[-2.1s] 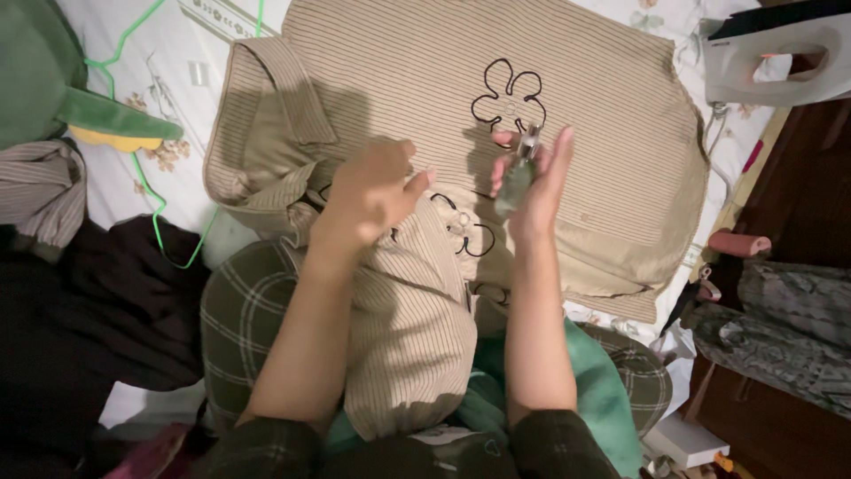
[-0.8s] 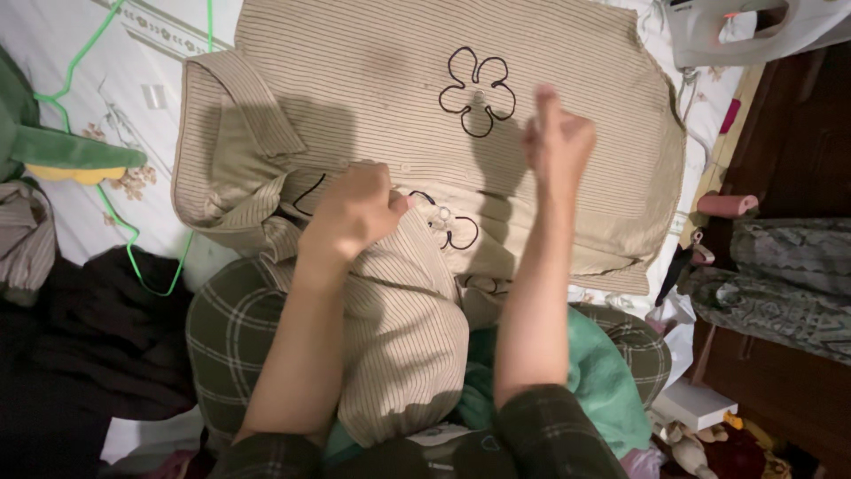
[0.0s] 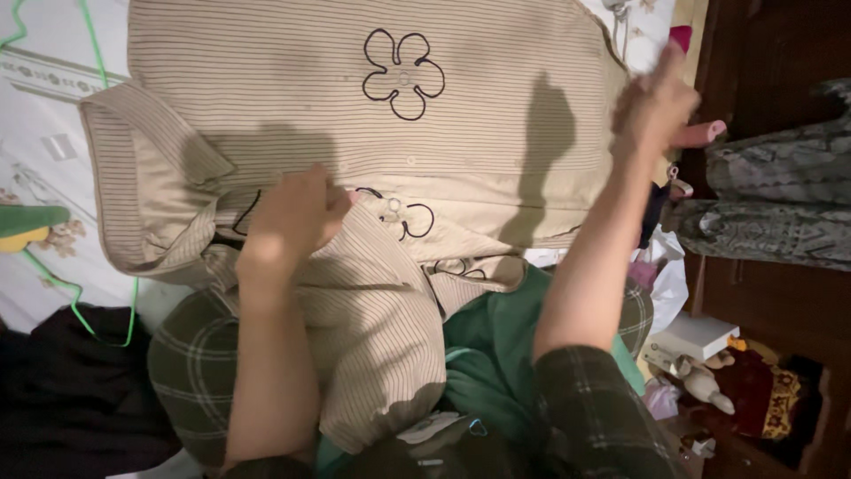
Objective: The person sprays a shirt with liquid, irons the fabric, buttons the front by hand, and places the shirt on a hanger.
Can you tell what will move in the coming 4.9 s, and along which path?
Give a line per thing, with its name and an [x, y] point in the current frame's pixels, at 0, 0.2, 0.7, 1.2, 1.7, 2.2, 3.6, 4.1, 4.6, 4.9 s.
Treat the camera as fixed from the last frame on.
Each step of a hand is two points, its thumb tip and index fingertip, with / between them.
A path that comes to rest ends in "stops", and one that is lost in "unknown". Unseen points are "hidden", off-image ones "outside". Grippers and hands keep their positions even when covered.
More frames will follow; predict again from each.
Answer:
small clear green spray bottle: [636, 100] [558, 79] [654, 176] [398, 89] [425, 106] [201, 81] [38, 177] stops
white and black clothes iron: outside outside outside outside outside outside [462, 53] [502, 22] [558, 30] [562, 98]
left hand: [351, 197]/[326, 195] [352, 199]/[330, 193] [355, 197]/[328, 193] [346, 196]/[320, 210] [401, 183]/[372, 160] [222, 140]/[192, 109] [356, 118]/[329, 65] [351, 122]/[329, 72] [360, 133]/[335, 78] [357, 132]/[333, 78]
right hand: [673, 42]/[634, 95] [570, 30]/[550, 89] [674, 129]/[645, 168] [362, 57]/[391, 111] [439, 76]/[415, 109] outside [432, 0]/[485, 13] outside outside [526, 101]/[561, 72]

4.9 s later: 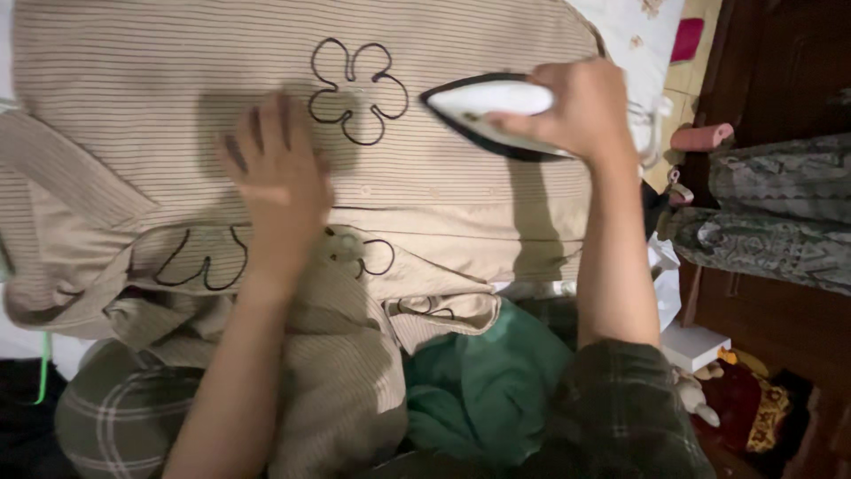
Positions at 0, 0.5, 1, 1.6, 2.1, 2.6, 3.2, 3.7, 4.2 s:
white and black clothes iron: [525, 113] [549, 152] [599, 92] [523, 153] [526, 127] [504, 111] hidden hidden [126, 47]
beige striped shirt with black flowers: [326, 180] [326, 180] [326, 180] [326, 180] [326, 180] [326, 180] [326, 180] [326, 180] [259, 181]
left hand: [318, 152]/[288, 98] [324, 151]/[296, 101] [323, 161]/[295, 105] [327, 159]/[296, 109] [327, 156]/[295, 107] [322, 163]/[287, 94] [324, 162]/[188, 134] [283, 161]/[164, 115] [6, 127]/outside
right hand: [491, 116]/[525, 85] [526, 172]/[561, 134] [603, 30]/[637, 40] [502, 170]/[533, 137] [499, 137]/[539, 108] [477, 127]/[509, 88] unknown

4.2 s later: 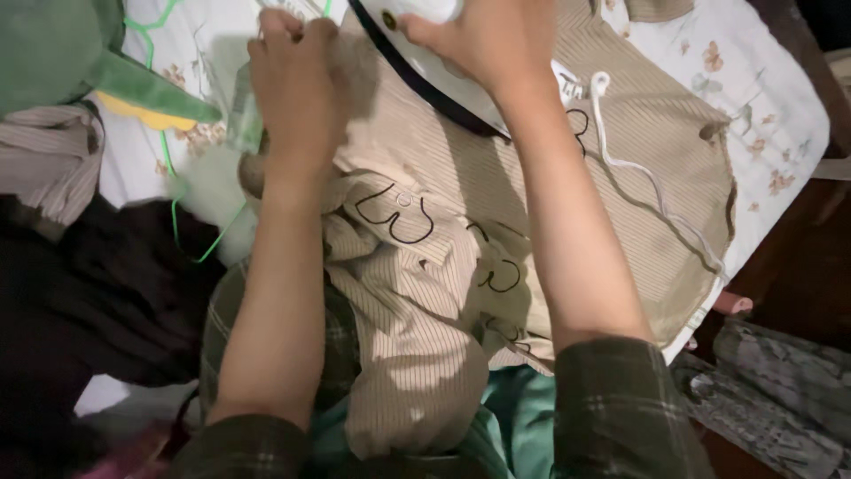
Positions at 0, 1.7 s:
white and black clothes iron: [445, 56] [537, 78]
left hand: [335, 63]/[329, 20] [295, 64]/[304, 23]
right hand: [408, 21]/outside [516, 19]/outside

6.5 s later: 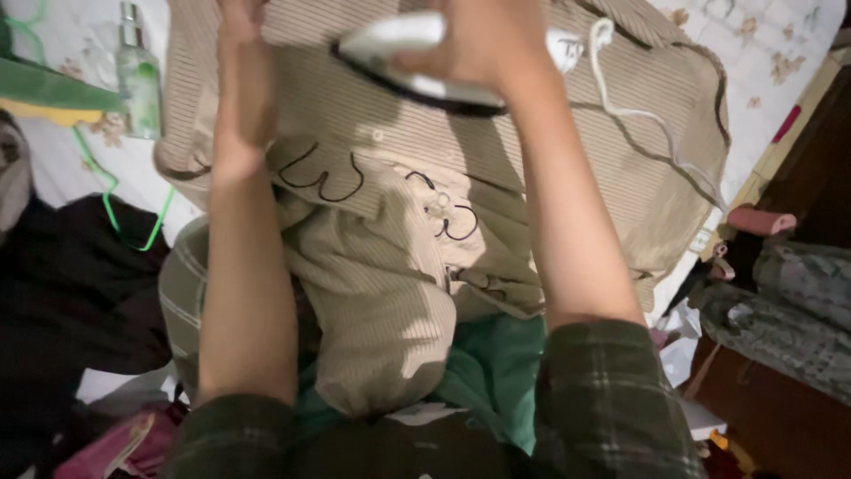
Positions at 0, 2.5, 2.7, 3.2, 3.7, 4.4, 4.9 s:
white and black clothes iron: [439, 64] hidden outside outside stops
beige striped shirt with black flowers: [439, 153] [420, 133] [420, 133] [420, 133] [420, 133] [420, 133] [411, 124]
green wire hanger: [100, 87] [100, 87] [100, 87] [93, 92] [86, 98] [134, 133] [409, 150]
left hand: outside [468, 136]/[451, 63] [449, 138]/[443, 59] [158, 179]/[132, 179] [142, 176]/[144, 167] [242, 171]/[241, 145] [251, 181]/[253, 150]

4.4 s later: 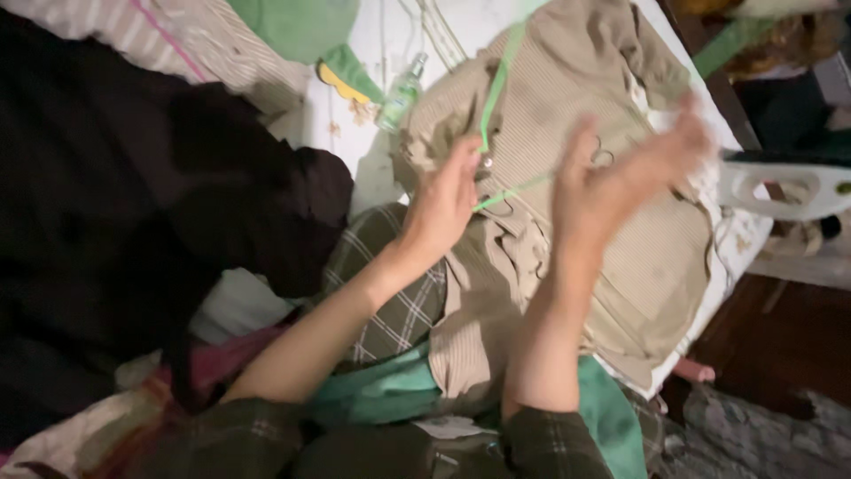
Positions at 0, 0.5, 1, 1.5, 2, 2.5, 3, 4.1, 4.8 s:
green wire hanger: [525, 113] [701, 216] [577, 124] [486, 55] [470, 39] [479, 51] [464, 46] [511, 94] [488, 92]
left hand: [477, 167]/[486, 148] [441, 174]/[459, 154] [427, 111]/[436, 104] [443, 105]/[419, 82] [437, 81]/[440, 86] [429, 81]/[438, 98] [420, 76]/[430, 90] [462, 103]/[463, 98] [444, 82]/[441, 85]
right hand: [593, 114]/[700, 112] [722, 152]/[709, 157] unknown

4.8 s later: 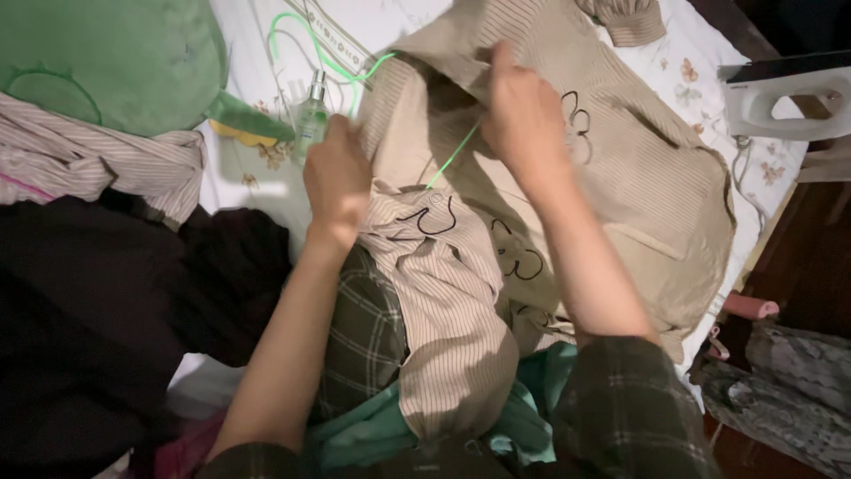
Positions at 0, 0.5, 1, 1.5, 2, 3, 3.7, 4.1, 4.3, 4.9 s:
beige striped shirt with black flowers: [519, 200] [516, 207] [524, 196] [518, 187] [517, 202] [533, 237] [548, 244] [537, 244] [536, 241] [534, 236]
green wire hanger: [412, 113] [384, 109] [373, 122] stops
left hand: [352, 131]/[352, 133] [336, 123]/[336, 125] outside [436, 11]/[425, 9] unknown
right hand: [466, 101]/[488, 55] [445, 161]/[457, 153] [559, 25]/[569, 54] [661, 15]/[670, 13] [542, 223]/[566, 195] [666, 298]/[679, 297] [591, 304]/[593, 290] [607, 360]/[605, 355] [689, 318]/[701, 310] [463, 198]/[467, 187]

